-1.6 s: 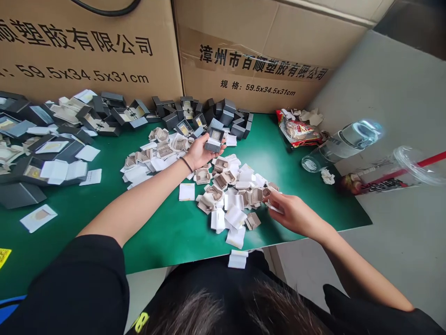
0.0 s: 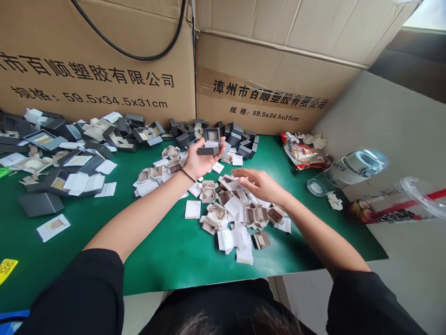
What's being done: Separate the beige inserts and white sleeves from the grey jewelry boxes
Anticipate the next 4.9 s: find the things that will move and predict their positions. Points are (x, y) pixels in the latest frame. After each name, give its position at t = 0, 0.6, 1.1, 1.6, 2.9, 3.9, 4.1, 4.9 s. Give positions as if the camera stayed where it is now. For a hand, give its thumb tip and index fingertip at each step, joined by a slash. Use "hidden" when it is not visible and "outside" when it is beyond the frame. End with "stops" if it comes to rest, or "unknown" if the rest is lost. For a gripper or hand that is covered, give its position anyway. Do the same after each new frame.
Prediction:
open grey jewelry box with white lining: (210, 142) (151, 141) (133, 168) (143, 172) stops
dark grey hinged box: hidden hidden hidden (242, 144) (270, 145) (261, 152) stops
left hand: (205, 138)/(219, 137) (142, 129)/(157, 130) (127, 160)/(141, 157) (141, 167)/(155, 163) stops
right hand: (238, 179)/(231, 174) (209, 171)/(208, 162) (219, 170)/(207, 168) (242, 147)/(242, 143) (264, 137)/(263, 139) (228, 133)/(233, 124) (236, 132)/(232, 123) (237, 134)/(233, 123)

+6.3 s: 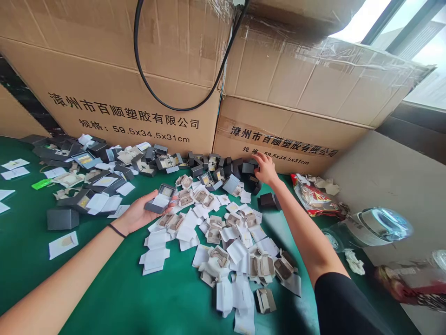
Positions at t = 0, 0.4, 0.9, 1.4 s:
dark grey jewelry box with flap: (233, 185) (231, 185) (222, 189) (230, 178)
right hand: (258, 169)/(252, 157) (238, 198)/(236, 188) (231, 192)/(226, 184) (232, 185)/(230, 170)

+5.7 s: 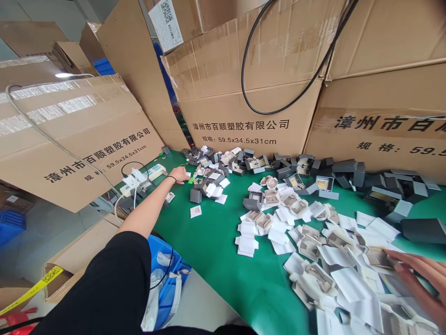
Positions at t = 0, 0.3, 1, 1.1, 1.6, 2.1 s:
white printed sleeve: (187, 175) (197, 154) (265, 257) stops
white paper sleeve: hidden hidden hidden (201, 169) (209, 154) (285, 246)
left hand: (193, 180)/(187, 176) (209, 160)/(204, 155) unknown

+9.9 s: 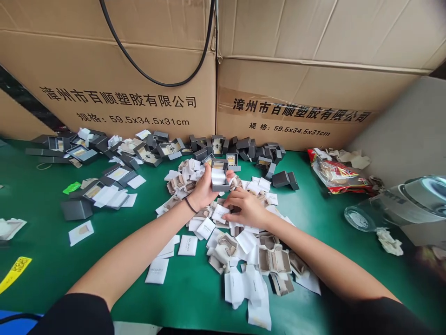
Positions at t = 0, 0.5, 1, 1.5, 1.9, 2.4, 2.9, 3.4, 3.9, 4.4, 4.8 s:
open grey jewelry box with white lining: (220, 176) (227, 191) (234, 196) (235, 196) (235, 195) (236, 196) (235, 194) (224, 185) (219, 182) (215, 180) (220, 185)
left hand: (207, 162)/(230, 169) (222, 169)/(236, 176) (228, 176)/(233, 174) (230, 181)/(231, 176) (231, 182)/(232, 177) (235, 187)/(240, 180) (234, 181)/(235, 179) (220, 170)/(233, 176) (214, 169)/(226, 173) (210, 169)/(224, 171) (218, 171)/(232, 176)
right hand: (223, 216)/(227, 210) (248, 190)/(249, 178) (246, 186)/(242, 185) (244, 187)/(237, 186) (246, 185)/(241, 184) (246, 186)/(247, 185) (245, 188)/(245, 189) (243, 191)/(239, 190) (255, 179)/(252, 178) (256, 181)/(254, 181) (253, 181)/(253, 182)

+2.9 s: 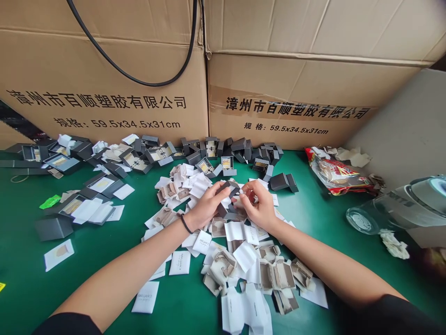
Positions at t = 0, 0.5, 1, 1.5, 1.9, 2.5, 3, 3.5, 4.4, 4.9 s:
open grey jewelry box with white lining: (231, 200) (219, 191) (214, 188) (209, 187) (215, 191) (213, 195) (210, 194) (207, 192) (200, 186) (201, 185)
beige and white folded insert: (236, 198) (233, 190) (240, 189) (239, 192) (241, 193) (245, 191) (242, 192) (237, 198) (226, 192) (227, 192)
left hand: (230, 189)/(231, 185) (214, 177)/(228, 182) (208, 176)/(221, 180) (203, 176)/(218, 178) (212, 178)/(227, 183) (212, 180)/(230, 189) (210, 179)/(228, 186) (206, 177)/(222, 182) (195, 176)/(211, 174) (196, 175)/(212, 174)
right hand: (242, 196)/(242, 196) (240, 198)/(236, 197) (253, 185)/(250, 184) (254, 187)/(251, 188) (250, 188)/(251, 188) (247, 191)/(250, 191) (244, 194)/(249, 195) (248, 200)/(250, 199) (230, 203)/(231, 184) (232, 201)/(231, 187)

